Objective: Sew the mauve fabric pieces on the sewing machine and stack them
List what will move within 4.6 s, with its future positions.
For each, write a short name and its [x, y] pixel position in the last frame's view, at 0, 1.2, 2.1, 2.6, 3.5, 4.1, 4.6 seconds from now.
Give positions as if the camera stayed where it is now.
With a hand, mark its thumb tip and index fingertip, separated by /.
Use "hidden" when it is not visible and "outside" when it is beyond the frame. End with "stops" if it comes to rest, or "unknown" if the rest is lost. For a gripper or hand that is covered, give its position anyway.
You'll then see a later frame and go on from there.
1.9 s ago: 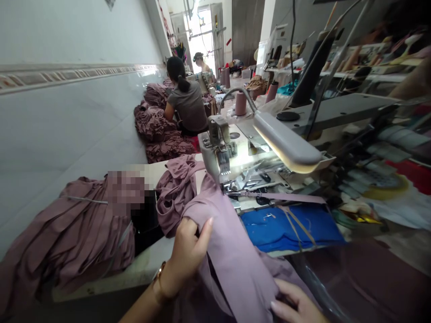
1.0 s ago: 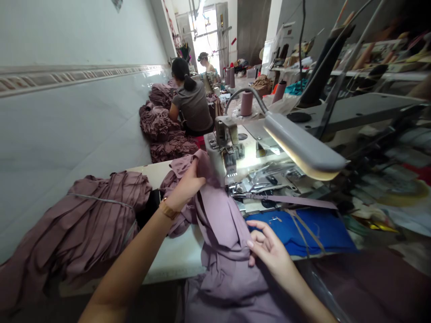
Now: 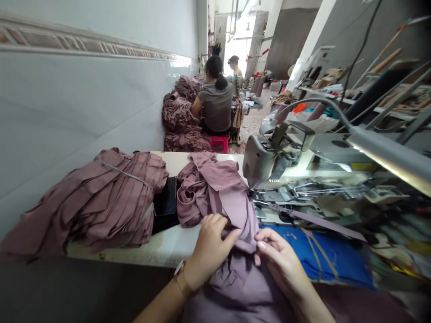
mauve fabric piece: [232, 199] [250, 229] [231, 191] [222, 181] [217, 177] stops
mauve fabric piece: hidden hidden hidden [252, 302] [266, 308] [245, 276] [247, 265]
left hand: [238, 232]/[231, 235] [238, 225]/[232, 191] [250, 225]/[262, 213] [234, 193]/[237, 185] [266, 238]/[268, 240] [244, 221]/[261, 214] [243, 206]/[255, 204]
right hand: [258, 241]/[257, 240] [277, 272]/[277, 276] [263, 223]/[254, 213] [263, 223]/[257, 223] [279, 271]/[271, 265] [266, 254]/[265, 256] [277, 264]/[279, 270]

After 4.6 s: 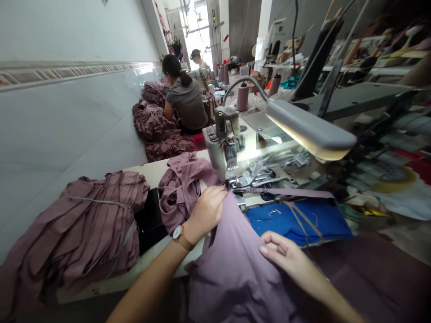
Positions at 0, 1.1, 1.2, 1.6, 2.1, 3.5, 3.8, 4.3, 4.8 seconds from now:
mauve fabric piece: [232, 256] [243, 271] [242, 263] [236, 246] [229, 233] [218, 202] [205, 183] [197, 175] [188, 176]
mauve fabric piece: hidden hidden hidden hidden hidden [239, 275] [239, 275] [239, 275] [225, 250]
left hand: [221, 199]/[232, 193] [225, 281]/[231, 279] [222, 259]/[222, 268] [214, 212]/[206, 229] [213, 199]/[212, 190] [209, 172]/[215, 166] [220, 205]/[226, 196] [205, 192]/[205, 188] [223, 214]/[237, 204]

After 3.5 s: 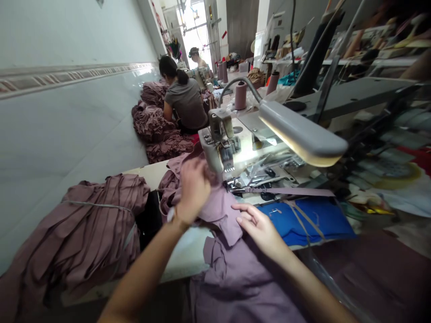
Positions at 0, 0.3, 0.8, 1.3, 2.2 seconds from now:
mauve fabric piece: [215, 205] [202, 186] [195, 178] [186, 179] [186, 179]
mauve fabric piece: [239, 283] [239, 283] [239, 283] [224, 253] [232, 244]
left hand: [207, 174]/[213, 167] [219, 207]/[225, 197] [203, 193]/[204, 190] [222, 216]/[236, 206] [210, 212]/[216, 206]
right hand: [237, 217]/[232, 208] [238, 212]/[231, 207] [233, 212]/[228, 208] [231, 238]/[222, 229] [239, 220]/[245, 221]

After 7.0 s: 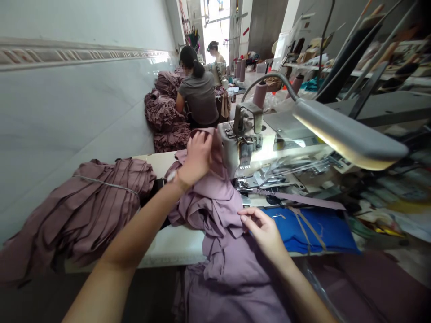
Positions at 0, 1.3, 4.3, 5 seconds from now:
mauve fabric piece: [215, 190] [198, 173] hidden hidden
mauve fabric piece: [232, 278] [232, 278] [238, 253] [233, 231]
left hand: [213, 153]/[220, 141] [211, 198]/[223, 197] [231, 218]/[221, 217] [220, 191]/[221, 179]
right hand: [242, 216]/[241, 215] [234, 227]/[232, 230] [279, 308]/[265, 283] [262, 271]/[258, 268]

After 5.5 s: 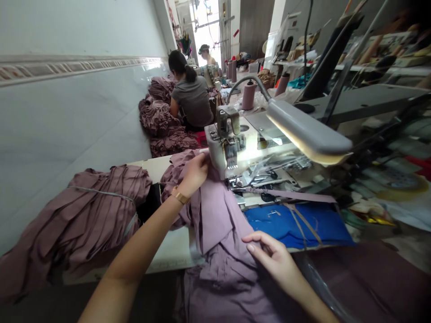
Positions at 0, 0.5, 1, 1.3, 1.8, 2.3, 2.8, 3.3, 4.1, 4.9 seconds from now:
mauve fabric piece: [217, 214] [215, 202] [201, 181] [196, 171] [187, 173] [187, 173] [187, 173] hidden hidden hidden
mauve fabric piece: hidden [232, 272] [232, 272] [232, 272] [218, 251] [230, 246] [229, 238] [220, 246] [208, 258] [233, 250]
left hand: [207, 162]/[213, 161] [212, 166]/[218, 160] [222, 201]/[228, 191] [219, 188]/[223, 181] [218, 219]/[220, 219] [226, 211]/[237, 204] [220, 207]/[229, 198] [183, 228]/[184, 230] [177, 199]/[187, 200] [211, 221]/[211, 231]
right hand: [248, 243]/[244, 242] [239, 223]/[232, 220] [239, 211]/[232, 204] [237, 205]/[231, 195] [216, 229]/[212, 225] [241, 210]/[237, 197] [239, 214]/[236, 200] [253, 240]/[236, 236] outside/[229, 311] [272, 279]/[262, 275]

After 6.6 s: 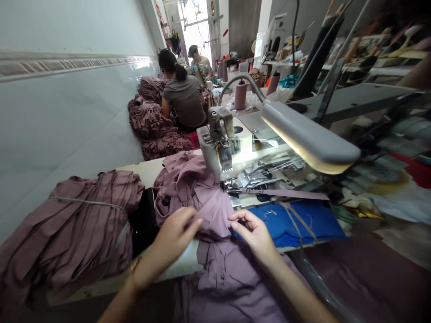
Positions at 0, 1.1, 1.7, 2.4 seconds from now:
mauve fabric piece: [209, 205] [211, 201] [197, 184] [189, 184]
left hand: [201, 220]/[197, 228] [204, 197]/[213, 188] [217, 204]/[223, 191] [247, 289]/[248, 280]
right hand: [232, 222]/[231, 220] [239, 226]/[234, 227] [234, 212]/[227, 204] [258, 242]/[255, 242]

